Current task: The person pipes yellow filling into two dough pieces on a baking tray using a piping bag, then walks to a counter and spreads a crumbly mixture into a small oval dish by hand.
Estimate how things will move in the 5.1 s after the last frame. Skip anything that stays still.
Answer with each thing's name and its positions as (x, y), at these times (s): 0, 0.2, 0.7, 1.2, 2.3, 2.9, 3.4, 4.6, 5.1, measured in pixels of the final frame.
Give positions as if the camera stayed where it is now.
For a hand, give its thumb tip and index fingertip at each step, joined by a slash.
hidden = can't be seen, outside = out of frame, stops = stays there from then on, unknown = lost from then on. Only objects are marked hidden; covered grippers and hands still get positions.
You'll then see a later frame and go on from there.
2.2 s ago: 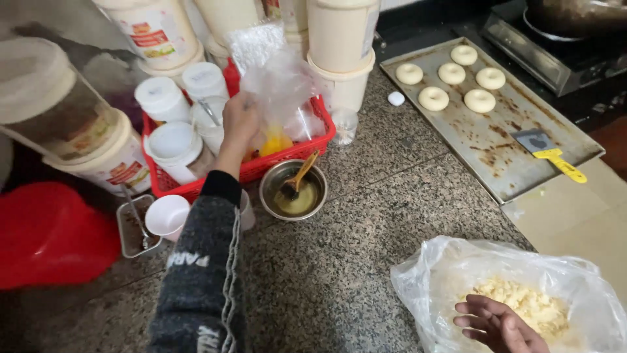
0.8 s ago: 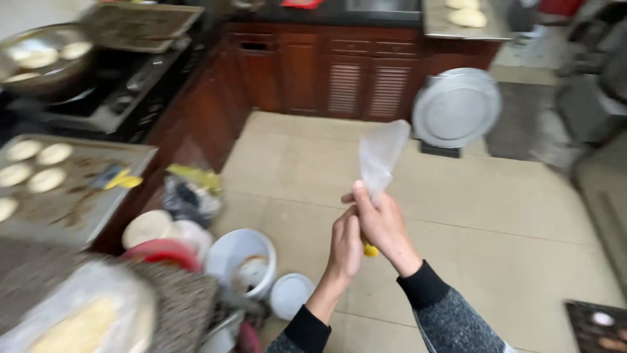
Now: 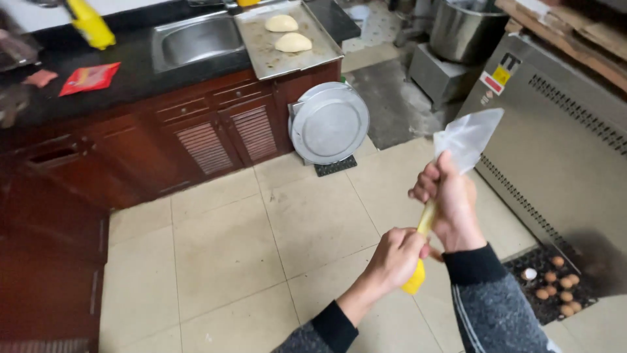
clear piping bag with yellow filling: (433, 208) (425, 157) (395, 19) outside (329, 12) outside outside outside outside
left hand: (418, 240)/(419, 258) (414, 188)/(419, 202) (386, 41)/(390, 53) (370, 30)/(376, 41) (324, 29)/(325, 33) outside outside outside outside
right hand: (443, 150)/(438, 179) (449, 100)/(438, 127) outside/(389, 13) outside outside outside outside outside outside

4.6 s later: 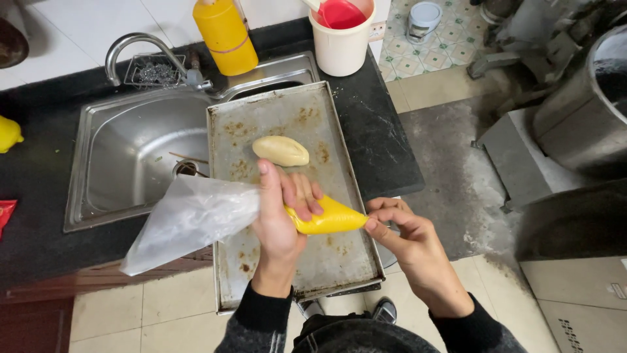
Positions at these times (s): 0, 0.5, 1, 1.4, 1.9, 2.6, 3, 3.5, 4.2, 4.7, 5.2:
clear piping bag with yellow filling: (253, 208) (303, 210) (359, 251) (349, 252) (345, 251) (314, 216) (309, 216) (328, 217) (306, 219) (290, 223) (265, 238)
left hand: (260, 167)/(290, 204) (341, 181)/(368, 190) (408, 210)/(414, 200) (400, 215)/(415, 191) (387, 231)/(396, 191) (364, 192)/(386, 179) (357, 196)/(383, 175) (383, 199)/(408, 186) (326, 192)/(384, 211) (257, 181)/(297, 228) (282, 222)/(320, 241)
right hand: (368, 225)/(364, 224) (340, 242)/(335, 230) (361, 225)/(353, 220) (378, 204)/(362, 196) (369, 206)/(365, 184) (350, 261)/(341, 245) (362, 245)/(346, 232) (385, 217)/(365, 197) (374, 230)/(363, 226) (411, 241)/(403, 245) (398, 242)/(394, 251)

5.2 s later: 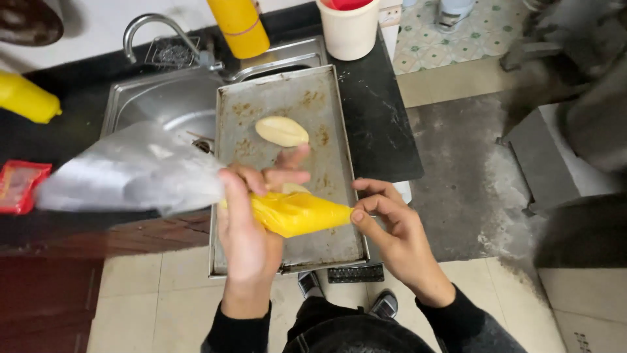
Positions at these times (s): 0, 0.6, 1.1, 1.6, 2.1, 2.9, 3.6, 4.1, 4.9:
clear piping bag with yellow filling: (216, 191) (179, 102) (216, 69) (243, 75) (249, 79) (220, 77) (187, 71) (222, 150) (249, 163)
left hand: (223, 174)/(259, 195) (179, 85)/(210, 121) (221, 59)/(238, 92) (252, 66)/(262, 101) (258, 70)/(265, 102) (226, 65)/(237, 97) (191, 61)/(212, 88) (231, 136)/(245, 164) (260, 153)/(273, 182)
right hand: (355, 213)/(352, 222) (339, 173)/(336, 169) (331, 170)/(326, 174) (335, 179)/(328, 183) (332, 179)/(324, 185) (320, 177)/(315, 183) (319, 175)/(313, 182) (334, 185)/(329, 190) (349, 197)/(347, 201)

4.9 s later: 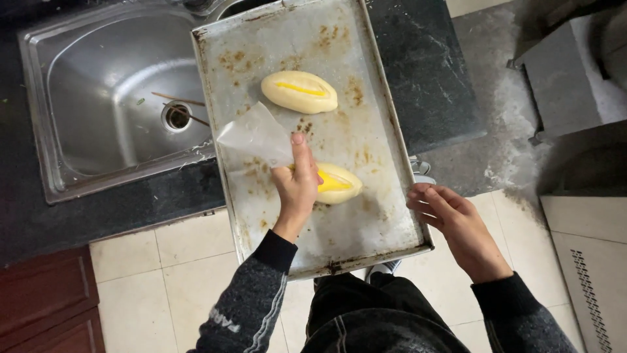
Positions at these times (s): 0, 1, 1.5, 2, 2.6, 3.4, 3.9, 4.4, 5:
clear piping bag with yellow filling: (284, 157) (238, 152) (217, 182) (250, 201) (198, 210) (188, 210) (183, 223) (248, 231) (383, 326)
left hand: (299, 141)/(319, 178) (249, 132)/(275, 166) (166, 152)/(207, 178) (211, 159)/(248, 188) (148, 182)/(200, 206) (142, 185)/(188, 205) (141, 201)/(185, 216) (210, 189)/(249, 215) (445, 328)/outside
right hand: (427, 190)/(414, 188) (404, 185)/(393, 185) (368, 190)/(365, 182) (382, 211)/(382, 208) (401, 191)/(387, 198) (360, 188)/(381, 199) (346, 200)/(340, 183) (380, 238)/(379, 236) (454, 319)/(443, 316)

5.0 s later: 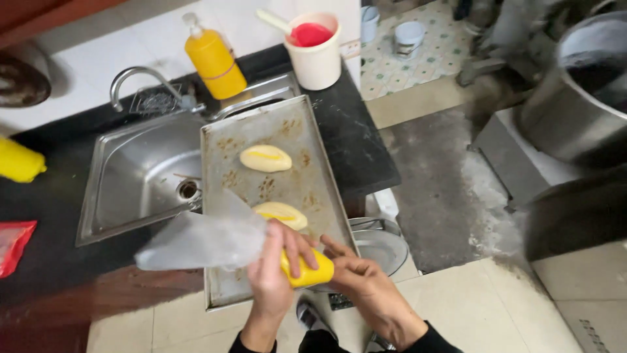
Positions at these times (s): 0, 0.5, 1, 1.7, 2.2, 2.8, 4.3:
clear piping bag with yellow filling: (255, 250) (331, 250) outside hidden hidden hidden hidden
left hand: (270, 226)/(295, 271) (345, 243)/(369, 253) outside unknown
right hand: (326, 272)/(319, 272) outside/(470, 329) outside unknown

